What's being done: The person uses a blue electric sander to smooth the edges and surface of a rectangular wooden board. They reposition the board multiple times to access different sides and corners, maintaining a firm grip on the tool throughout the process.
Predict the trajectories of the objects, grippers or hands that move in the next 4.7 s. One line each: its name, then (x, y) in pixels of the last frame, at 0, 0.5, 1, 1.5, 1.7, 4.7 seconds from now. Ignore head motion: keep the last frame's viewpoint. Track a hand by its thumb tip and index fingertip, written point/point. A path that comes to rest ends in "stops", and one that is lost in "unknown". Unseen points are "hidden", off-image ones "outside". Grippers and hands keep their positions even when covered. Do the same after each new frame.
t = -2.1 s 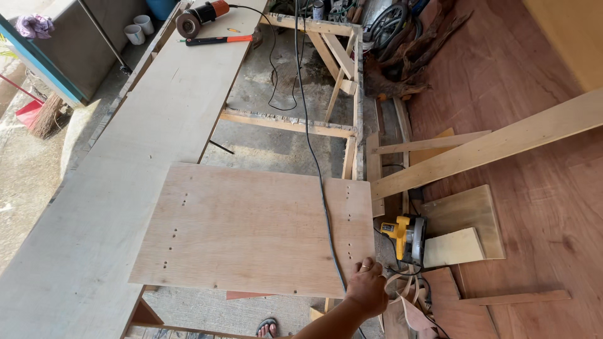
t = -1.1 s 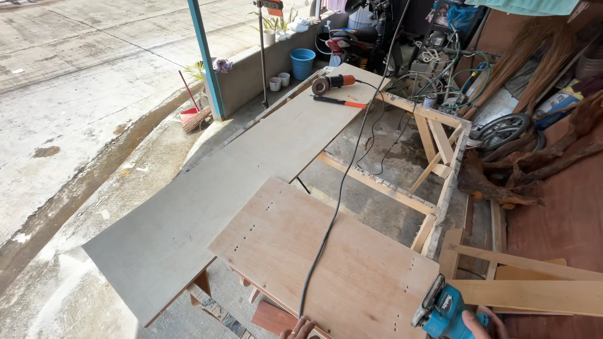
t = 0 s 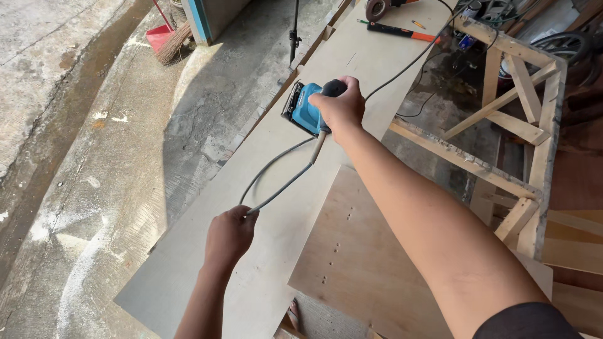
blue electric palm sander: (313, 106) (290, 113) stops
rectangular plywood board tabletop with attached base: (400, 268) (400, 268) (400, 268) (399, 275) (406, 282) outside
left hand: (252, 215)/(255, 220) (245, 203)/(242, 213) (250, 207)/(233, 198) (357, 321)/(352, 312) (357, 323)/(353, 317) unknown
right hand: (314, 99)/(340, 80) (280, 101)/(298, 85) (394, 186)/(402, 184) (416, 207)/(428, 234) (429, 213)/(449, 239) unknown

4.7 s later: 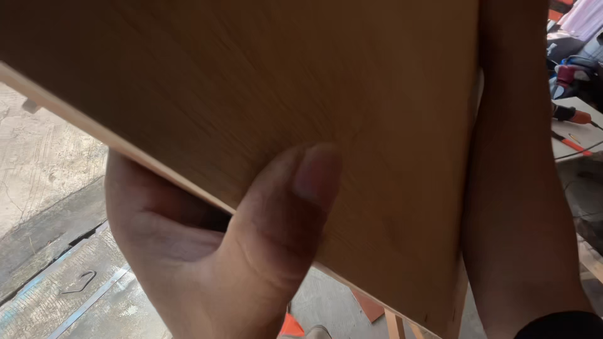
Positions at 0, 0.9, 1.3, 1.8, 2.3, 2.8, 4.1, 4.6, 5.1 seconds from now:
blue electric palm sander: (440, 133) (440, 133) (440, 133) (440, 133) (440, 133) (440, 133) (440, 133) (446, 130) (433, 185)
rectangular plywood board tabletop with attached base: (301, 122) (106, 214) (101, 185) (103, 202) (162, 248) (174, 281) hidden hidden (235, 247)
right hand: outside/(449, 1) (216, 199)/(223, 188) (269, 227)/(258, 244) (213, 171)/(220, 170) (226, 190)/(237, 183) (224, 227)/(245, 213) (437, 141)/(449, 137) (446, 123)/(457, 115) (448, 181)/(453, 158)

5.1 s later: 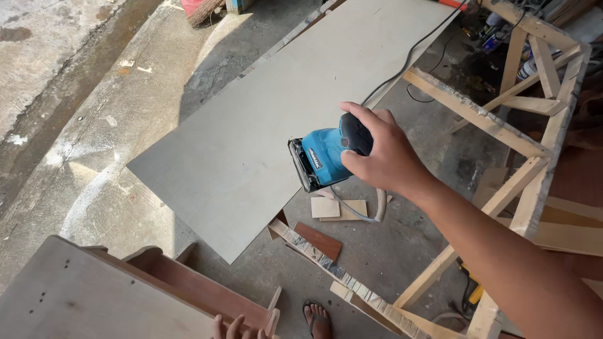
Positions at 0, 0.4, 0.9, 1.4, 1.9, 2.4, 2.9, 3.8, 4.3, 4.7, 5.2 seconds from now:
blue electric palm sander: (330, 154) outside outside outside outside outside outside outside outside outside outside
left hand: (259, 327)/(256, 337) outside outside outside outside outside outside outside outside outside outside
right hand: (349, 154)/(340, 105) outside outside outside outside outside outside outside outside outside outside/(306, 337)

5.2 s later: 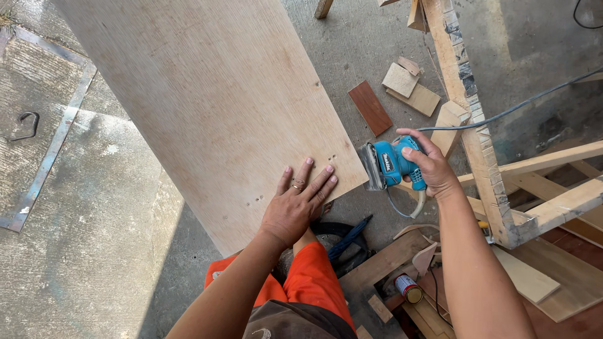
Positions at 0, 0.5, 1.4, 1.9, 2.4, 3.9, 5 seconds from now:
blue electric palm sander: (389, 164) (392, 178) (391, 166) (392, 164) (386, 189) (384, 193) (385, 161)
right hand: (403, 148)/(400, 130) (404, 165)/(404, 149) (401, 150)/(396, 130) (409, 150)/(409, 131) (407, 186)/(409, 172) (406, 189)/(410, 177) (395, 144)/(390, 126)

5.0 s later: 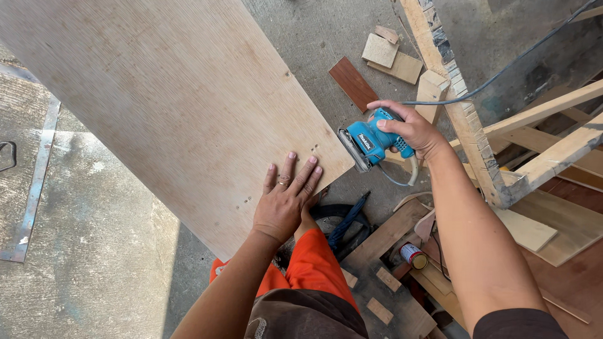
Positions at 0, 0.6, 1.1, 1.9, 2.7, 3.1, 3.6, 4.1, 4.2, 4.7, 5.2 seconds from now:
blue electric palm sander: (370, 140) (376, 150) (360, 187) (367, 130) (371, 213) (393, 244) (383, 238) (405, 243) (437, 254) (351, 250) (330, 218)
rectangular plywood board tabletop with attached base: (165, 94) (165, 94) (165, 94) (165, 94) (165, 94) (168, 87) (211, 61) (220, 52) stops
left hand: (315, 198)/(322, 170) (312, 198)/(323, 169) (307, 198)/(321, 169) (302, 199)/(319, 171) (336, 151)/(341, 136) (350, 142)/(314, 128) (378, 63)/(328, 70) (383, 122)/(412, 130) (393, 204)/(410, 201) (368, 211)/(379, 200) (323, 208)/(351, 139)
right hand: (378, 122)/(371, 104) (388, 135)/(385, 116) (381, 188)/(388, 180) (374, 115)/(366, 94) (396, 212)/(397, 198) (419, 242)/(418, 226) (406, 240)/(403, 223) (439, 257)/(439, 228) (484, 285)/(485, 251) (376, 257)/(379, 247) (353, 213)/(356, 204)

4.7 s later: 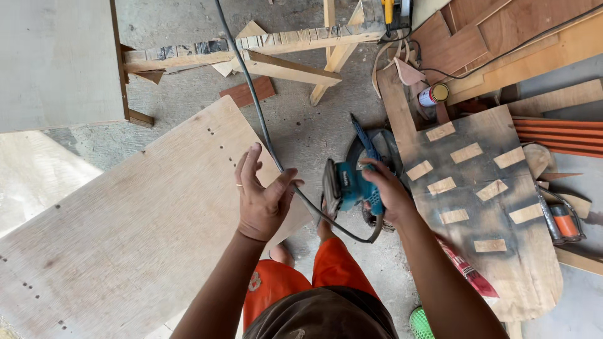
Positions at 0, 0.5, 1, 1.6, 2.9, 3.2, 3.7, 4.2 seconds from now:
blue electric palm sander: (351, 186) (318, 191) (332, 214) (314, 248) (327, 231) (318, 242) (329, 203) (321, 238)
left hand: (301, 178)/(293, 168) (295, 203)/(251, 156) (292, 181)/(263, 151) (286, 184)/(284, 183) (274, 199)/(266, 199) (273, 199)/(267, 201) (282, 201)/(267, 205) (284, 201)/(270, 202)
right hand: (363, 171)/(363, 160) (320, 172)/(318, 163) (340, 197)/(337, 188) (334, 242)/(327, 244) (343, 224)/(342, 223) (333, 237)/(328, 238) (339, 188)/(337, 179) (337, 230)/(339, 227)

